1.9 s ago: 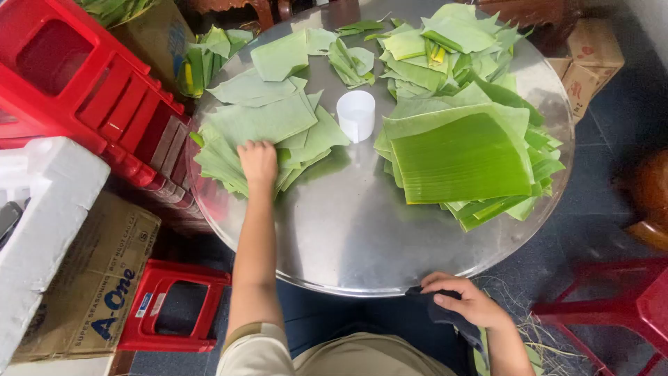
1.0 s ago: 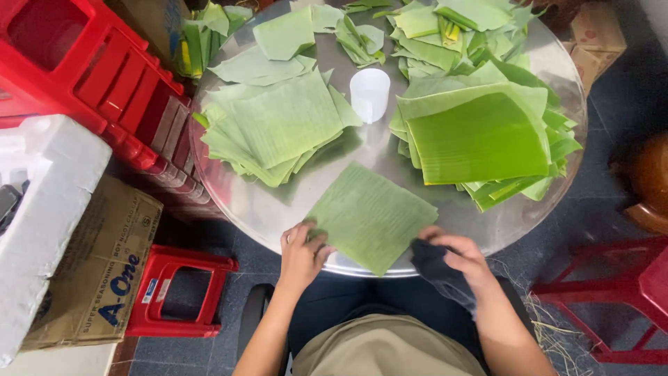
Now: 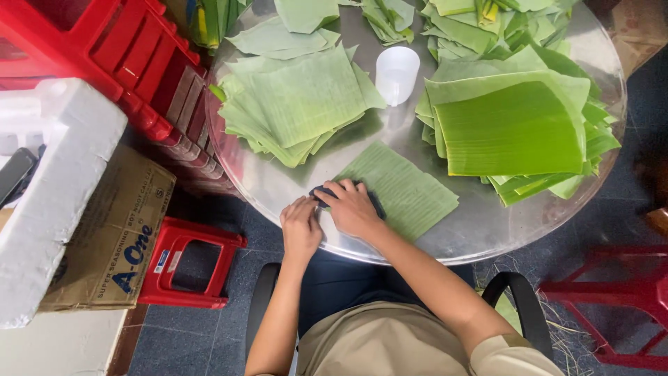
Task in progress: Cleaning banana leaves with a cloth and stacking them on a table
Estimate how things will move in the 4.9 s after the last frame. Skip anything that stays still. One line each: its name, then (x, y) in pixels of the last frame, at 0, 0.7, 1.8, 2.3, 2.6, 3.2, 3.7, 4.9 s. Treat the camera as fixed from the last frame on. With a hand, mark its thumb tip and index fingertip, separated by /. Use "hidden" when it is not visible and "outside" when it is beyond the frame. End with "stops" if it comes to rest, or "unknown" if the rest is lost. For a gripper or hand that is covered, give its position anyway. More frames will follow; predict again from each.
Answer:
dark cloth: (347, 201) (347, 201) (399, 236) (374, 217) (406, 235) (336, 185) (368, 166) (334, 177)
square banana leaf piece: (395, 191) (395, 192) (398, 201) (377, 182) (375, 185) (381, 188) (372, 191) (370, 191)
left hand: (311, 214)/(319, 205) (308, 222)/(312, 205) (358, 230)/(320, 193) (336, 210)/(319, 194) (336, 207)/(316, 192) (332, 211)/(303, 182) (334, 211)/(296, 178) (331, 213)/(292, 174)
right hand: (333, 209)/(319, 197) (335, 207)/(325, 205) (383, 247)/(379, 248) (359, 222)/(356, 223) (386, 243)/(388, 249) (326, 190)/(315, 183) (354, 157)/(348, 151) (319, 174)/(315, 169)

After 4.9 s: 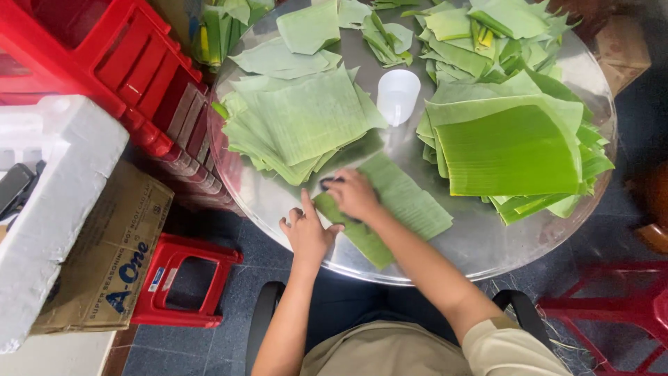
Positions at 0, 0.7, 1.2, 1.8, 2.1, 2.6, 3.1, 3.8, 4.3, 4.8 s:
dark cloth: (344, 194) (355, 190) (341, 198) (337, 198) (394, 164) (373, 178) (346, 201) (357, 187) (353, 206) (370, 221)
right hand: (329, 191)/(324, 186) (339, 188)/(334, 183) (323, 197)/(318, 192) (320, 198)/(315, 193) (382, 160)/(379, 153) (357, 169)/(352, 161) (329, 198)/(322, 192) (339, 181)/(336, 176) (339, 204)/(332, 197) (354, 204)/(358, 203)

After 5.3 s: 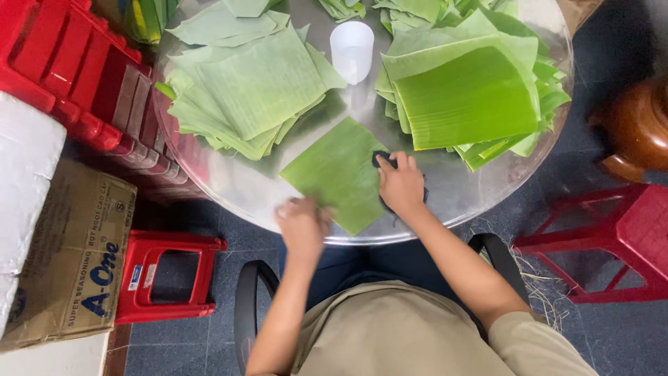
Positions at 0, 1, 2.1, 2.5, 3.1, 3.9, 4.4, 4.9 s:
dark cloth: (395, 175) (355, 198) (384, 181) (351, 202) (347, 183) (377, 191) (422, 220) (501, 209)
square banana leaf piece: (348, 175) (350, 177) (348, 178) (349, 177) (351, 179) (350, 179) (354, 183) (378, 209)
left hand: (330, 218)/(316, 203) (349, 237)/(322, 210) (350, 238)/(321, 212) (348, 237)/(322, 212) (347, 240)/(320, 212) (350, 243)/(349, 228) (348, 242)/(350, 233) (331, 220)/(344, 220)
right hand: (381, 172)/(379, 159) (338, 201)/(331, 197) (370, 179)/(366, 174) (332, 211)/(326, 208) (332, 188)/(321, 187) (367, 190)/(356, 182) (408, 220)/(397, 215) (512, 189)/(508, 176)

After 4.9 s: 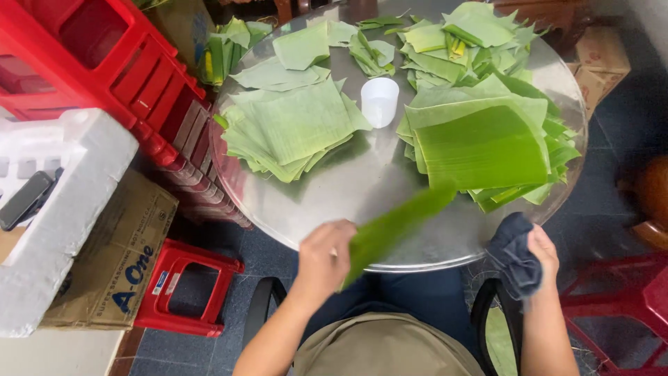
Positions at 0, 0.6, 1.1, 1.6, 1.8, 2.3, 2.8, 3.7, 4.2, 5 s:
dark cloth: (515, 254) (438, 225) (346, 214) (352, 191) (380, 179) (396, 214) (357, 221) (427, 246) (427, 245) (416, 244)
square banana leaf piece: (391, 230) (365, 216) (371, 216) (370, 216) (368, 218) (366, 215) (372, 219) (430, 138) (490, 156) (490, 155)
left hand: (348, 232)/(360, 234) (321, 209)/(314, 194) (320, 222)/(322, 220) (314, 222)/(321, 220) (315, 221)/(321, 218) (330, 228)/(320, 218) (326, 219)/(320, 208) (385, 144)/(384, 147) (436, 132)/(417, 116) (268, 157)/(272, 153)
right hand: (525, 235)/(522, 222) (427, 198)/(421, 183) (335, 220)/(333, 199) (338, 191)/(336, 180) (354, 180)/(353, 167) (369, 225)/(367, 202) (341, 236)/(332, 221) (408, 254)/(401, 245) (405, 254)/(402, 241) (416, 248)/(410, 243)

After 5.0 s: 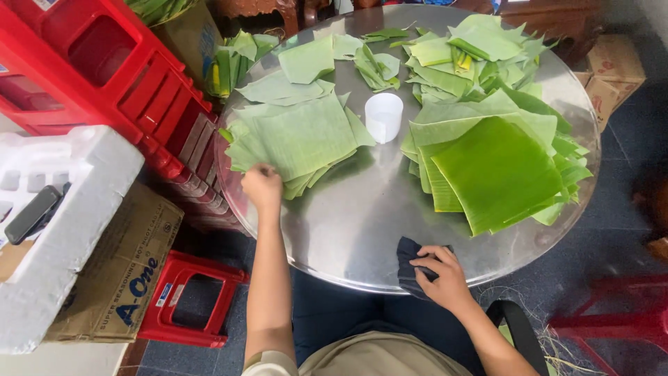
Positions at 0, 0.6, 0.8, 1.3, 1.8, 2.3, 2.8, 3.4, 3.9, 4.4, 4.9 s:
dark cloth: (417, 265) (415, 266) (414, 266) (417, 264) (446, 260) (427, 247) (426, 238) (320, 200) (320, 205) (322, 206) (350, 233)
tapered banana leaf piece: (301, 136) (301, 137) (300, 136) (327, 160) (383, 209) (367, 214) (367, 214) (379, 212) stops
left hand: (268, 174)/(272, 170) (274, 167)/(276, 168) (283, 174)/(272, 169) (345, 184)/(347, 176) (323, 197)/(324, 189) (397, 253)/(387, 217) (417, 294)/(416, 257) (315, 227)/(311, 219) (311, 227)/(308, 215) (310, 229)/(310, 218) (325, 231)/(312, 217)
right hand: (418, 269)/(411, 264) (416, 267)/(411, 266) (415, 268)/(409, 265) (406, 269)/(410, 252) (446, 242)/(448, 238) (456, 243)/(448, 230) (446, 218)/(441, 216) (310, 200)/(312, 195) (317, 217)/(314, 211) (314, 213)/(314, 206) (340, 243)/(344, 238)

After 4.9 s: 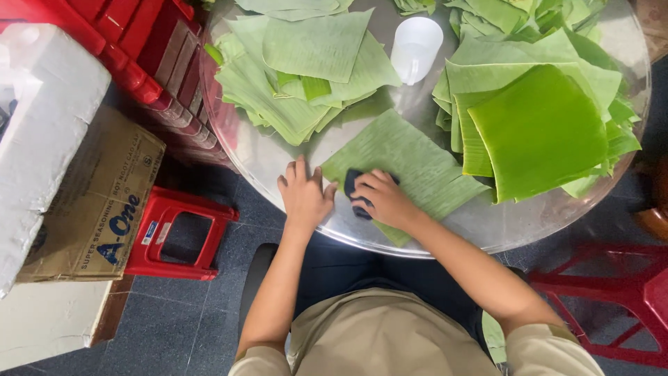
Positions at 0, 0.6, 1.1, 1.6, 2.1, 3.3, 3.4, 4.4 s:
dark cloth: (363, 192) (343, 162) (398, 126) (387, 139) (354, 156) (355, 179) (380, 172) (387, 222)
tapered banana leaf piece: (402, 175) (398, 175) (388, 177) (388, 181) (390, 178) (394, 181) (393, 183) (400, 184)
left hand: (334, 187)/(320, 171) (331, 189)/(325, 181) (334, 191)/(324, 181) (335, 193)/(324, 184) (320, 187)/(323, 181) (317, 188)/(323, 183) (318, 188)/(323, 182) (345, 213)/(348, 203)
right hand: (351, 203)/(355, 198) (329, 179)/(320, 169) (378, 124)/(377, 118) (366, 135)/(362, 127) (332, 157)/(327, 145) (334, 180)/(331, 168) (358, 168)/(357, 156) (362, 232)/(358, 222)

